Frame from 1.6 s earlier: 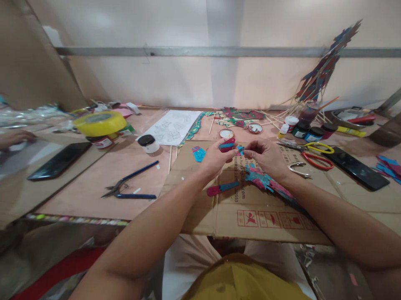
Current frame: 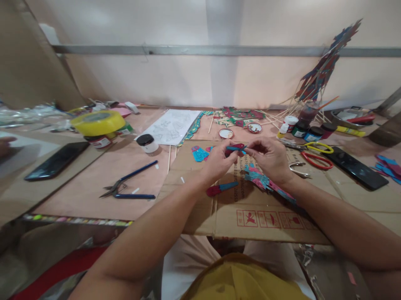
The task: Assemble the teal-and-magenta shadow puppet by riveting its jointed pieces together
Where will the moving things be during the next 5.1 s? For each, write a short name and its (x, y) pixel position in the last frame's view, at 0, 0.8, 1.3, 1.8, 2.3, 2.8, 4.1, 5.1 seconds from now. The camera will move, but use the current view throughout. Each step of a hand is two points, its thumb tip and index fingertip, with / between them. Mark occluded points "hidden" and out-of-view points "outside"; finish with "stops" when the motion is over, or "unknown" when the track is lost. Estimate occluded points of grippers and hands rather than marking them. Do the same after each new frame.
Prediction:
teal-and-magenta puppet limb pieces: (237, 148) (238, 149) (237, 149) (238, 151) (243, 153) stops
left hand: (238, 154)/(241, 153) (237, 154)/(245, 151) (240, 154)/(245, 151) (243, 156)/(247, 157) (241, 161)/(246, 159) stops
right hand: (244, 149)/(246, 151) (244, 149)/(247, 152) (244, 150)/(248, 153) (242, 153)/(245, 153) (244, 159)/(250, 156) stops

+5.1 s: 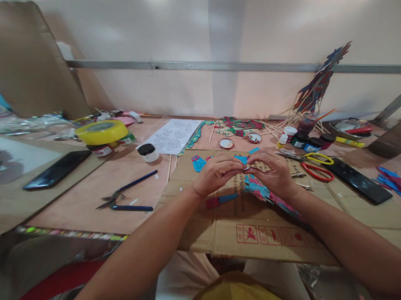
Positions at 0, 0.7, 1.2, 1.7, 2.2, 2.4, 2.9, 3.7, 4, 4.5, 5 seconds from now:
teal-and-magenta puppet limb pieces: (246, 167) (246, 167) (268, 167) (265, 169) (259, 169) (260, 170) (259, 170) (260, 169) (261, 169) (266, 170) (266, 171)
left hand: (242, 173)/(245, 170) (243, 173)/(246, 171) (266, 172)/(268, 171) (262, 174)/(266, 173) (262, 173)/(265, 169) (264, 175)/(266, 168) (264, 173)/(262, 169) (265, 173)/(266, 168) (265, 175)/(267, 172) stops
right hand: (244, 171)/(248, 168) (245, 171)/(248, 168) (265, 170)/(269, 166) (265, 172)/(271, 169) (264, 170)/(269, 172) (265, 171)/(270, 172) (266, 171)/(269, 173) (267, 172)/(269, 172) (266, 172)/(270, 171) (266, 171)/(269, 169) (267, 171)/(272, 172)

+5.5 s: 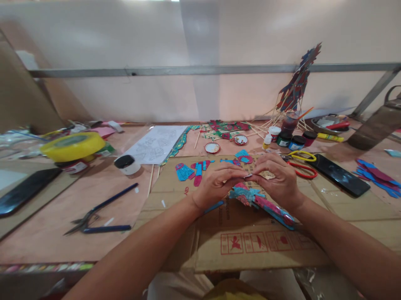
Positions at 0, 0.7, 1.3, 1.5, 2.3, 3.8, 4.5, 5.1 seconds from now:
teal-and-magenta puppet limb pieces: (247, 176) (247, 176) (243, 175) (243, 175) (245, 176) (239, 173) stops
left hand: (245, 181)/(248, 178) (245, 182)/(250, 178) (244, 179)/(248, 176) (244, 179)/(248, 177) (244, 181)/(248, 179) (242, 175)/(245, 172) stops
right hand: (247, 176)/(254, 177) (247, 178)/(254, 178) (246, 176)/(252, 175) (246, 177)/(252, 176) (246, 177)/(252, 177) (245, 176)/(245, 171) (243, 175)/(248, 175) (247, 172)/(247, 174)

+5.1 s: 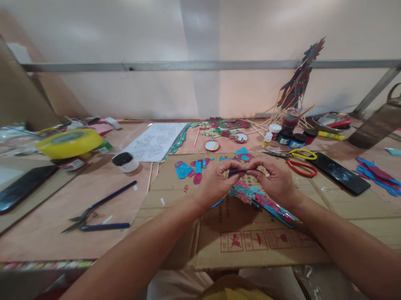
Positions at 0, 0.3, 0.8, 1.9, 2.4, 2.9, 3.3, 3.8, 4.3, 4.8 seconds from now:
left hand: (243, 173)/(245, 171) (243, 173)/(245, 174) (244, 173)/(246, 176) (247, 175)/(246, 177) (242, 173)/(243, 165) (244, 171)/(240, 165) (244, 170)/(239, 167) (248, 169)/(241, 165) (246, 168)/(240, 166) (246, 166)/(238, 164)

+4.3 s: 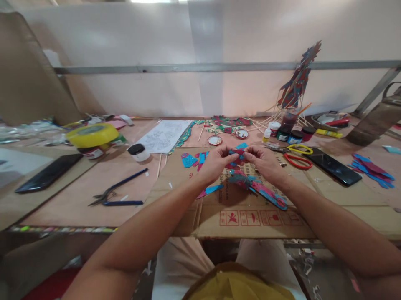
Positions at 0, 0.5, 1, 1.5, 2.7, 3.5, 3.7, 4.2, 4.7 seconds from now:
teal-and-magenta puppet limb pieces: (237, 156) (237, 155) (236, 154) (234, 154) (228, 158) (222, 160) stops
silver metal punch pliers: (281, 165) (281, 165) (281, 165) (281, 165) (281, 165) (281, 165) (269, 170) (278, 148) (276, 152)
left hand: (242, 156)/(238, 155) (243, 153)/(236, 153) (240, 158)/(238, 155) (240, 158)/(239, 157) (233, 158)/(229, 159) (228, 156)/(226, 157) (229, 154)/(225, 156) (233, 154)/(228, 157) (235, 156)/(230, 158)
right hand: (241, 155)/(243, 159) (238, 156)/(243, 155) (243, 155)/(245, 157) (244, 156)/(246, 158) (240, 157)/(242, 162) (264, 163)/(268, 163) (271, 174)/(274, 168) (276, 146)/(275, 150) (271, 153)/(273, 152)

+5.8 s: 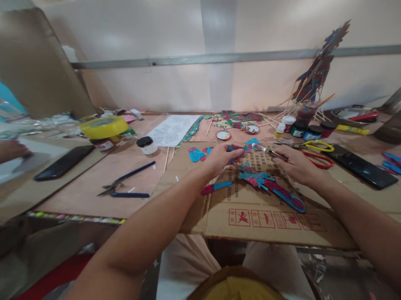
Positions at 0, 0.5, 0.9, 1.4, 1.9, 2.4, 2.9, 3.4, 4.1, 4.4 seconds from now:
left hand: (246, 152)/(243, 153) (248, 153)/(245, 153) (247, 153)/(244, 153) (243, 154)/(246, 154) (242, 154)/(245, 156) (242, 156)/(244, 155) (240, 156)/(245, 155) (243, 154)/(244, 154) (238, 157)/(244, 155) (239, 157)/(245, 155)

